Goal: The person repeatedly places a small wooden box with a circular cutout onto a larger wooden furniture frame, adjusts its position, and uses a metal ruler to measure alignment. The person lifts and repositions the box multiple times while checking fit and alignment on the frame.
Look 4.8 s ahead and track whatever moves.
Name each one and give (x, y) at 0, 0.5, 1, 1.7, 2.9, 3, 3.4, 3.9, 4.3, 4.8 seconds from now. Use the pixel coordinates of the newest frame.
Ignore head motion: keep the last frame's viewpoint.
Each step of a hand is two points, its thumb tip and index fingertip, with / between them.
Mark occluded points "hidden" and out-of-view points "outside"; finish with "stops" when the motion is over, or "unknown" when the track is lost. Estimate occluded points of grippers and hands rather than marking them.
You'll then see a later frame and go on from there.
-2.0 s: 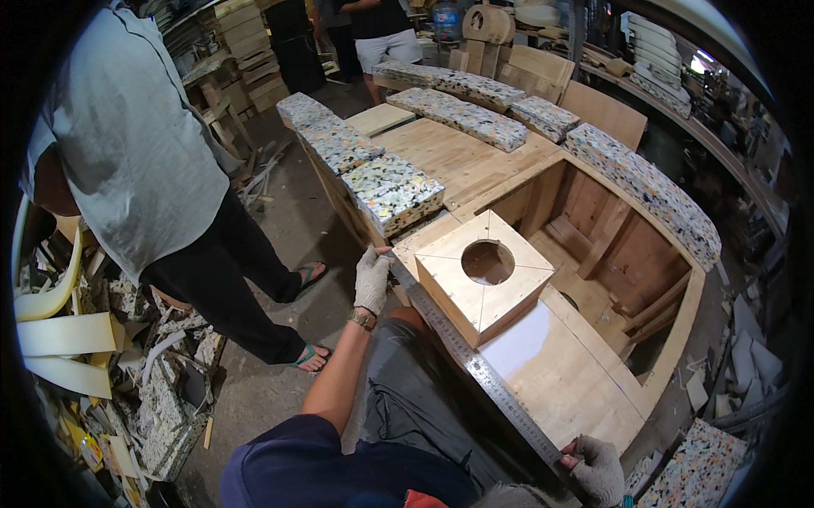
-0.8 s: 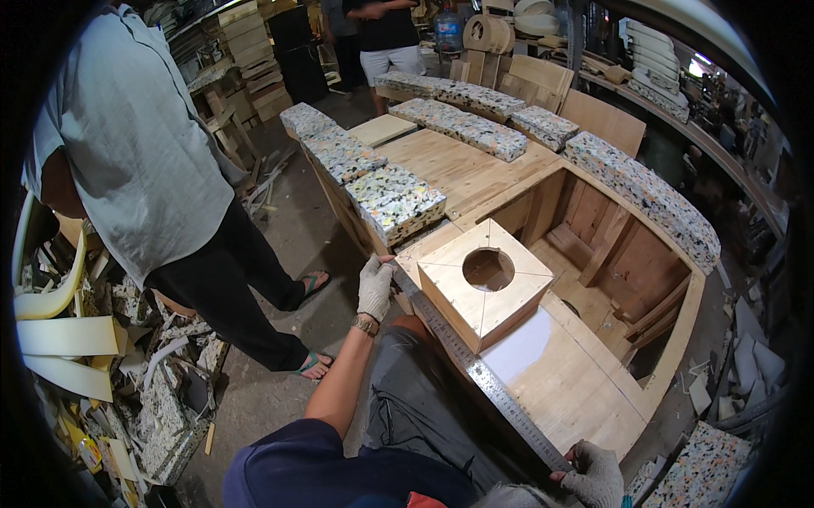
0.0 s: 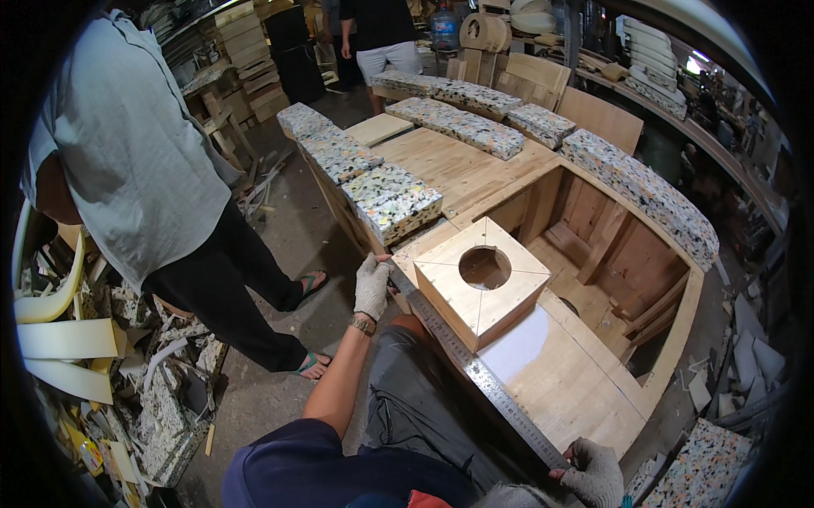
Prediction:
long metal ruler: (473, 367) (473, 366) (474, 369) (476, 369) (474, 368) (472, 368) (473, 367) (474, 371) (477, 371) (438, 406)
left hand: (389, 264)/(392, 258) (387, 264)/(391, 257) (386, 262)/(390, 256) (388, 264)/(390, 257) (388, 263)/(391, 257) (387, 264)/(389, 257) (388, 264)/(390, 257) (385, 263)/(390, 257) (386, 264)/(389, 257) (362, 335)/(356, 328)
right hand: (560, 473)/(570, 466) (556, 472)/(570, 465) (550, 477)/(571, 462) (552, 479)/(573, 463) (561, 483)/(571, 467) (560, 483)/(571, 467) (561, 482)/(571, 466) (560, 488)/(574, 466) (560, 484)/(574, 464) (576, 430)/(591, 411)

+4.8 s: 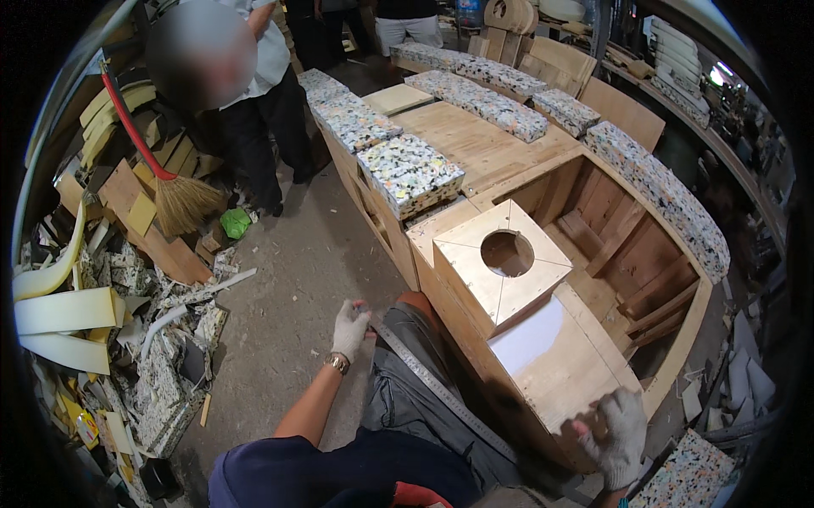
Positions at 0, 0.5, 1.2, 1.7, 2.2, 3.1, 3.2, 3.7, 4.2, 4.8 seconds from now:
left hand: (367, 310)/(362, 303) (362, 421)/(381, 394) (359, 457)/(389, 455) (357, 460)/(390, 453) (362, 458)/(393, 455) (360, 459)/(396, 453) (359, 462)/(394, 455) (363, 457)/(393, 450) stops
right hand: (579, 428)/(596, 411) (617, 274)/(626, 280) (590, 321)/(592, 315) (589, 323)/(592, 316) (588, 329)/(591, 318) (585, 332)/(587, 320) (585, 331)/(586, 320) (585, 328)/(589, 320) stops

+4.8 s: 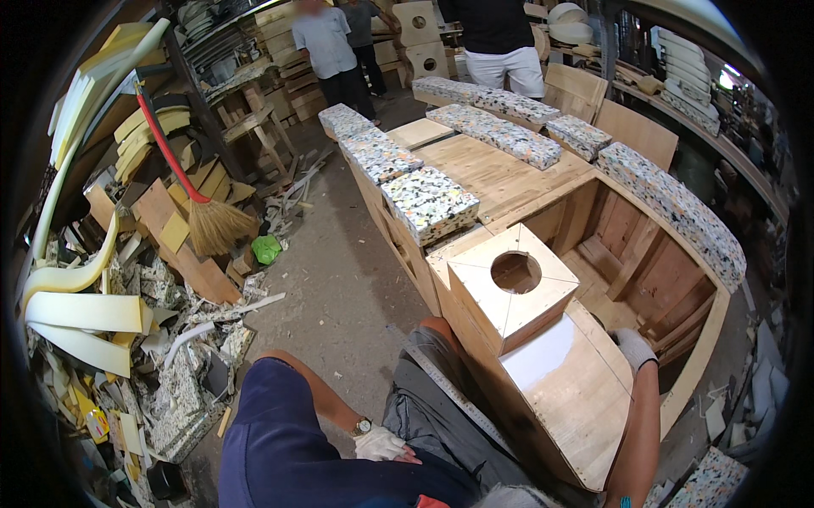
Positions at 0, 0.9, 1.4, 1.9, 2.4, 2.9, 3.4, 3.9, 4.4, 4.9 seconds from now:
long metal ruler: (455, 395) (455, 395) (455, 395) (455, 395) (455, 395) (455, 395) (455, 395) (455, 395) (432, 383) (446, 367)
left hand: (378, 469)/(405, 466) (380, 466)/(406, 465) (374, 471)/(408, 470) (453, 343)/(439, 296) (462, 304)/(464, 289) (454, 297)/(462, 284) (457, 291)/(462, 287) (453, 289)/(447, 265) (390, 337)/(384, 327) (403, 319)/(404, 308)
right hand: (601, 345)/(607, 341) (602, 346)/(607, 340) (618, 313)/(624, 312) (617, 290)/(606, 284) (571, 315)/(583, 300) (569, 320)/(582, 302) (570, 317)/(584, 298) (593, 306)/(598, 288) (452, 442)/(464, 404) (483, 442)/(503, 418)

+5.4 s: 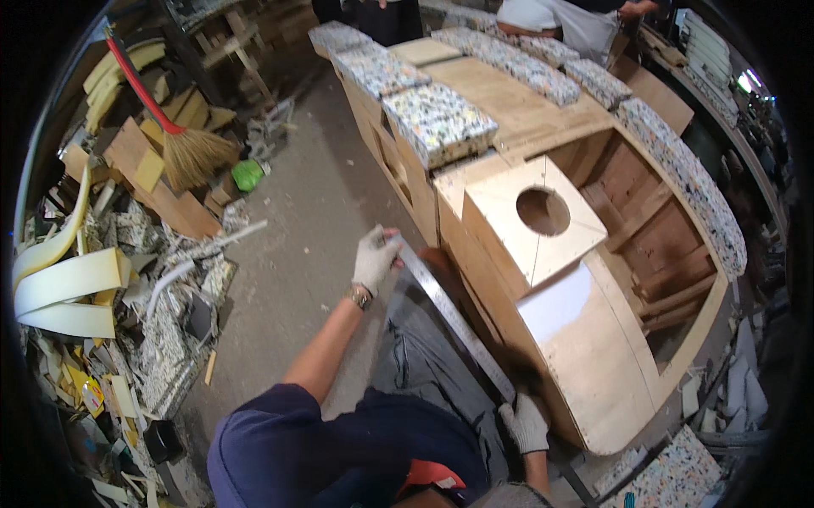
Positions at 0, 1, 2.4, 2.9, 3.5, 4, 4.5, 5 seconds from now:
long metal ruler: (454, 317) (502, 302) (508, 298) (508, 305) (507, 306) (510, 305) (513, 304) (495, 278)
left hand: (397, 242)/(397, 233) (435, 187)/(435, 181) (438, 188)/(437, 181) (432, 187)/(433, 182) (432, 187)/(432, 182) (435, 186)/(436, 180) (438, 184)/(441, 180) (439, 187)/(440, 185)
right hand: (501, 406)/(515, 399) (556, 419)/(568, 424) (561, 424)/(582, 425) (564, 432)/(581, 412) (537, 409)/(611, 345) (522, 314)/(594, 260) (523, 309)/(594, 260) (529, 340)/(562, 289)

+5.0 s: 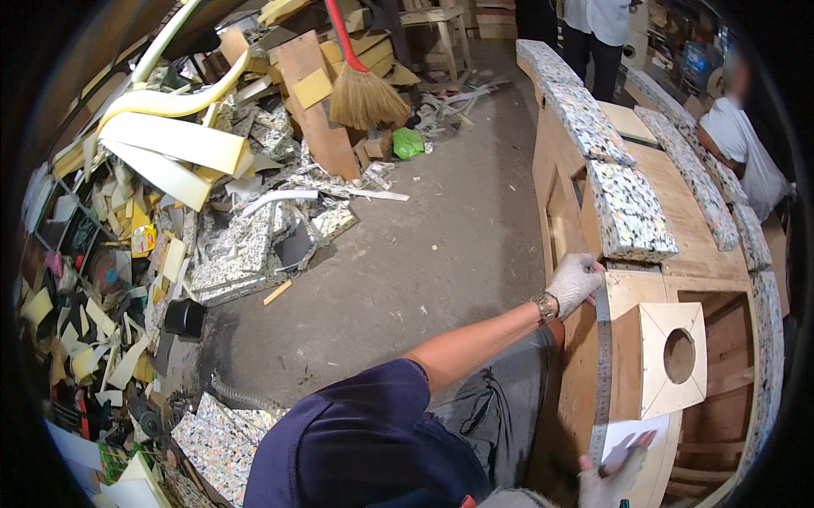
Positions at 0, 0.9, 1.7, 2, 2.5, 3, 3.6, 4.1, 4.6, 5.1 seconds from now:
long metal ruler: (603, 387) (608, 381) (611, 380) (610, 379) (600, 404) (598, 425) (588, 426) (587, 425) (507, 447) (535, 439)
left hand: (603, 276)/(603, 273) (606, 272)/(607, 273) (607, 275)/(607, 274) (605, 274)/(606, 273) (601, 272)/(601, 267) (600, 271)/(602, 268) (597, 269)/(597, 261) (598, 270)/(597, 264) (481, 297)/(484, 290) (577, 334)/(601, 278)
right hand: (593, 455)/(645, 427) (573, 480)/(601, 449) (578, 478)/(603, 446) (576, 475)/(608, 445) (575, 482)/(605, 449) (691, 429)/(694, 414) (697, 400)/(691, 384) (695, 400)/(683, 398) (701, 410)/(697, 388) (684, 415)/(701, 409)

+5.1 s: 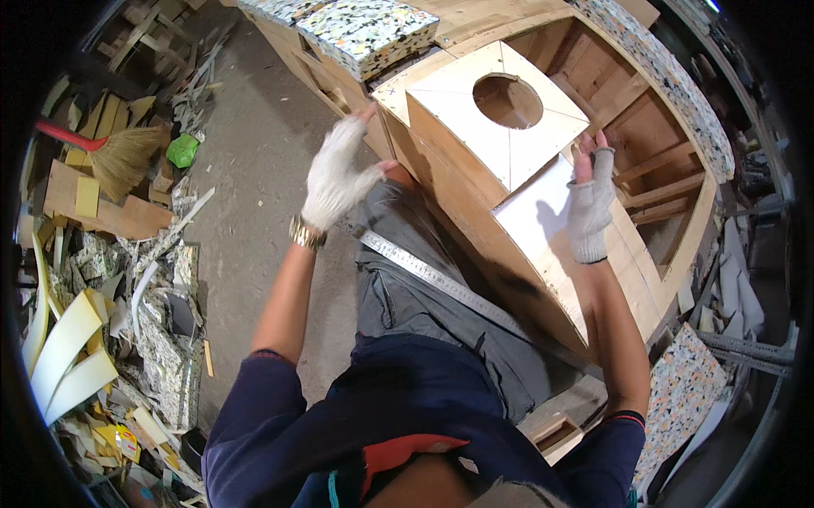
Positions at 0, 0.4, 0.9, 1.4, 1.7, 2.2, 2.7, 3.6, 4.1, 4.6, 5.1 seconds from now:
left hand: (394, 167)/(369, 105) (405, 153)/(408, 111) (410, 144)/(412, 121) (406, 147)/(411, 123) (404, 146)/(410, 121) (407, 149)/(409, 124) (404, 146)/(409, 124) (404, 143)/(391, 130) (405, 169)/(393, 95) (386, 291)/(362, 247) (286, 214)/(312, 214)
right hand: (579, 151)/(597, 135) (485, 228)/(581, 162) (486, 222)/(585, 139) (484, 219)/(583, 139) (485, 219)/(584, 139) (482, 221)/(582, 140) (486, 221)/(585, 141) (485, 223)/(580, 139) (554, 185)/(590, 133) (569, 164)/(582, 152) (535, 279)/(546, 262)

